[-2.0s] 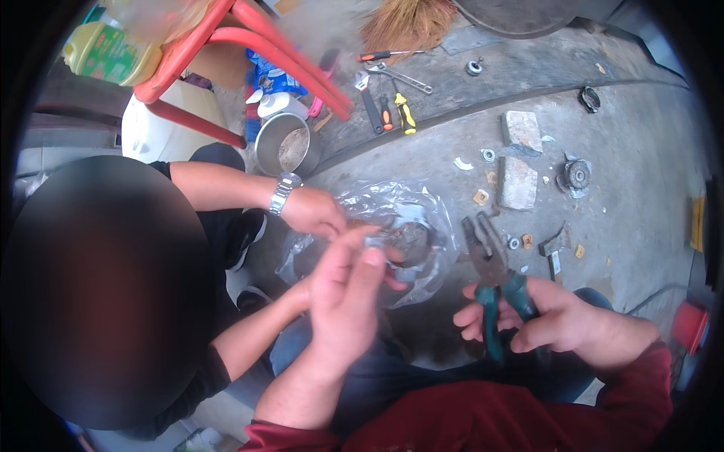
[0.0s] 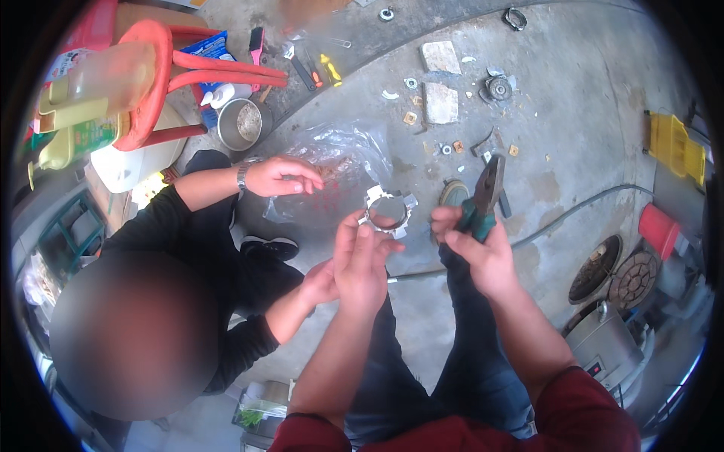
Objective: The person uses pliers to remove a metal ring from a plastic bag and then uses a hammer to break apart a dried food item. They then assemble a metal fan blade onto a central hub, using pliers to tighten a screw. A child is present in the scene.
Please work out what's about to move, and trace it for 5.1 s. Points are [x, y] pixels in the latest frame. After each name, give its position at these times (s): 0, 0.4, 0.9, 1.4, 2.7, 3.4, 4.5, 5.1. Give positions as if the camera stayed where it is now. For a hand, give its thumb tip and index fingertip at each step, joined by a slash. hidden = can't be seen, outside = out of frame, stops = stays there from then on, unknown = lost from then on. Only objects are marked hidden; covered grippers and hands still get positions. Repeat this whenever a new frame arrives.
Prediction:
green-handled pliers: [483, 203] [437, 193] [398, 202] [468, 276] [558, 258] [523, 188] [509, 169] [509, 169]
toothed metal ring: [387, 212] [372, 223] [261, 251] stops
copper-wound bobbin: [458, 146] [458, 146] [458, 146] [458, 146] [458, 146] [458, 146] [431, 155] [445, 145]
left hand: [362, 229]/[368, 211] [345, 239]/[355, 223] [284, 248]/[300, 239] [302, 278]/[320, 275] [609, 337]/[607, 295] [472, 219]/[462, 205] [446, 166]/[441, 144] [414, 162]/[400, 144]
right hand: [449, 236]/[449, 214] [407, 223]/[413, 204] [383, 227]/[391, 200] [456, 284]/[461, 272] [552, 255]/[544, 259] [520, 200]/[521, 199] [442, 162]/[440, 155] [446, 152]/[446, 144]

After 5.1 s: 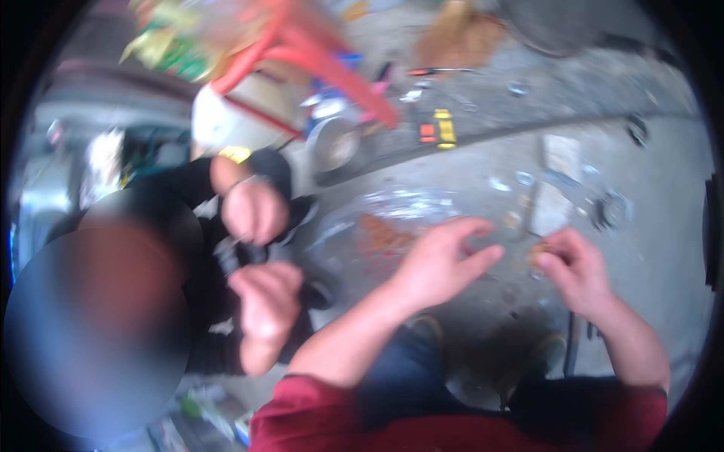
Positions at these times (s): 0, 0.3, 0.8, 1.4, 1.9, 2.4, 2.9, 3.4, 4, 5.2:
green-handled pliers: [593, 325] [593, 325] [593, 325] hidden hidden hidden hidden [601, 303] [557, 253] [386, 260]
copper-wound bobbin: [540, 254] [517, 234] [529, 269] [519, 252] [521, 260] [522, 257] [518, 256] [465, 249] hidden hidden
left hand: [496, 255]/[488, 226] [511, 249]/[500, 226] [516, 281]/[522, 265] [515, 275]/[517, 243] [512, 278]/[518, 256] [512, 275]/[519, 253] [509, 264]/[516, 240] [470, 256]/[466, 248] [474, 368]/[475, 363] [471, 388]/[467, 385]
right hand: [540, 258]/[543, 248] [525, 237]/[532, 233] [536, 275]/[544, 271] [537, 253]/[533, 236] [543, 257]/[539, 238] [533, 268]/[525, 265] [537, 264]/[526, 262] [592, 323]/[606, 309] [552, 297]/[546, 281] [399, 310]/[395, 274]

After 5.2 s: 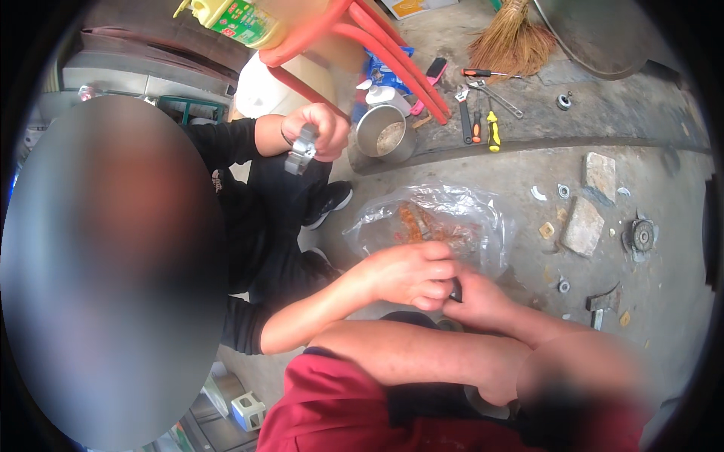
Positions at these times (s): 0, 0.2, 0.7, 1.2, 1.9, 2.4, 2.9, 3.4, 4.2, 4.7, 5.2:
green-handled pliers: [436, 246] [423, 237] [363, 229] stops
copper-wound bobbin: hidden hidden [562, 309] [576, 235] [585, 229] [585, 229] [585, 229] [585, 229] [585, 229] [585, 229] [590, 225]
hatchet-style hammer: [600, 313] [600, 313] [600, 313] [607, 320] [648, 243] [605, 238] [620, 238] [610, 240] [621, 237] [637, 241] [622, 244]
left hand: [494, 390]/[490, 387] [497, 388]/[493, 386] [550, 313]/[550, 308] [569, 234]/[565, 231] [573, 270]/[564, 260] [595, 328]/[587, 315] [602, 319]/[598, 302] [600, 321]/[595, 306] [610, 329]/[610, 307] [583, 251]/[573, 246] [583, 230]/[580, 221]
right hand: [436, 302]/[436, 264] [439, 299]/[441, 244] [611, 326]/[618, 310] [578, 354]/[591, 347] [606, 290]/[606, 284] [586, 269]/[587, 267] [596, 268]/[596, 264] [590, 272]/[590, 266] [602, 275]/[602, 270] [609, 283]/[608, 282] [596, 276]/[595, 272]

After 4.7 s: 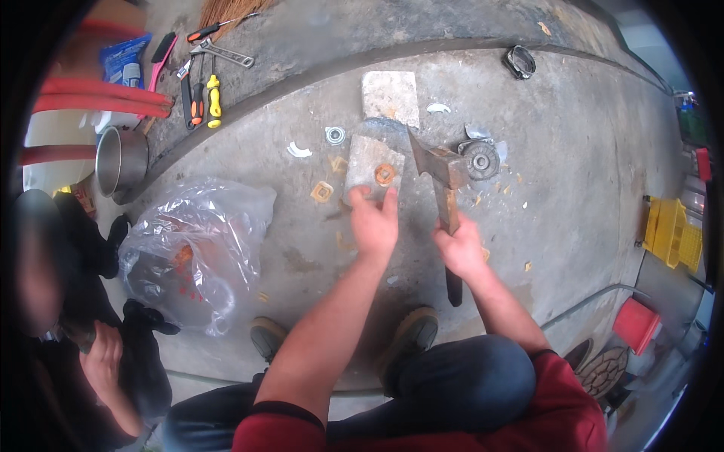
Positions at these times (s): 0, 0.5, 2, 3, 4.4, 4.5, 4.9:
copper-wound bobbin: [385, 174] [379, 170] [385, 171] [385, 171] [407, 230] [388, 232] [253, 415]
hatchet-style hammer: [448, 203] [415, 205] [410, 188] [423, 191] [440, 240] [450, 246] [450, 264]
left hand: [388, 198]/[371, 195] [379, 173]/[372, 162] [451, 256]/[438, 239] [451, 266]/[441, 246] [392, 215]/[394, 214] [378, 219]/[380, 216] [327, 291]/[321, 273]
right hand: [437, 232]/[436, 229] [412, 230]/[412, 222] [410, 215]/[408, 209] [415, 225]/[413, 222] [426, 272]/[429, 268] [430, 271]/[434, 265] [457, 276]/[465, 266]

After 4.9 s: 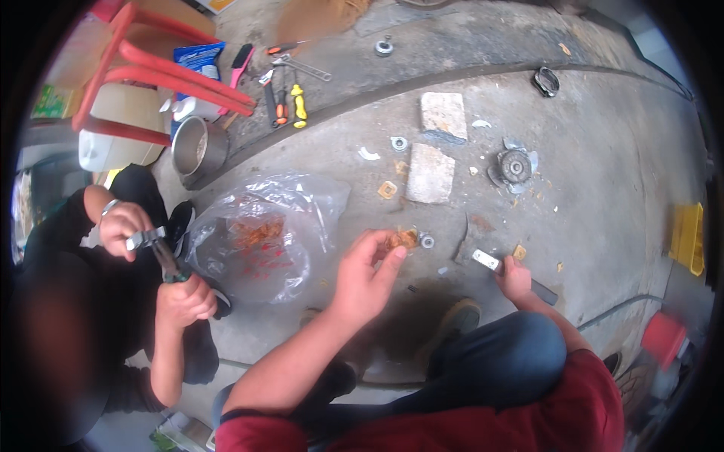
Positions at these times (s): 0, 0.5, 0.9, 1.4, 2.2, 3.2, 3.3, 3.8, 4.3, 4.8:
copper-wound bobbin: [403, 240] [131, 360] [127, 352] [104, 349] [93, 342] [108, 325] [110, 319] [138, 308] [134, 311] [130, 317]
hatchet-style hammer: [492, 262] [479, 266] [460, 270] stops
tuft of copper wire: hidden hidden hidden hidden hidden [210, 302] [219, 302] [258, 243] [224, 261] [224, 261]
left hand: [402, 250]/[397, 238] [276, 311]/[270, 299] [261, 321]/[257, 312] [238, 318]/[233, 307] [201, 307]/[206, 293] [183, 282]/[196, 277] [176, 279]/[189, 272] [164, 291]/[171, 285] [198, 281]/[204, 274] [217, 287]/[218, 278]
right hand: [498, 273]/[505, 264] [292, 307]/[284, 289] [266, 317]/[266, 310] [241, 304]/[235, 303] [214, 298]/[213, 292] [238, 297]/[237, 294] [249, 296]/[249, 294] [279, 236]/[279, 233] [222, 287]/[228, 276] [226, 285]/[231, 286]

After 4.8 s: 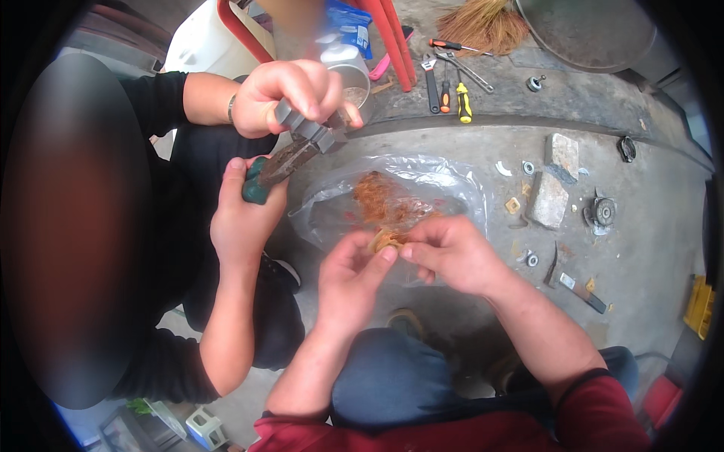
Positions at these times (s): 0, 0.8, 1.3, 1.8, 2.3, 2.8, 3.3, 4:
copper-wound bobbin: [387, 241] [388, 260] [391, 271] [392, 269] [382, 266] [391, 257] [367, 249] [378, 248]
tuft of copper wire: hidden hidden hidden hidden hidden [419, 251] [451, 209] [431, 213]
left hand: [391, 250]/[386, 240] [392, 273]/[380, 267] [396, 275]/[383, 267] [404, 278]/[393, 273] [388, 270]/[372, 263] [398, 274]/[387, 232] [360, 243]/[359, 232] [378, 256]/[375, 236]
right hand: [403, 250]/[403, 253] [407, 246]/[407, 239] [411, 273]/[416, 264] [414, 257]/[418, 250] [412, 291]/[419, 285] [433, 261]/[438, 259] [465, 230]/[472, 230] [392, 267]/[398, 251]

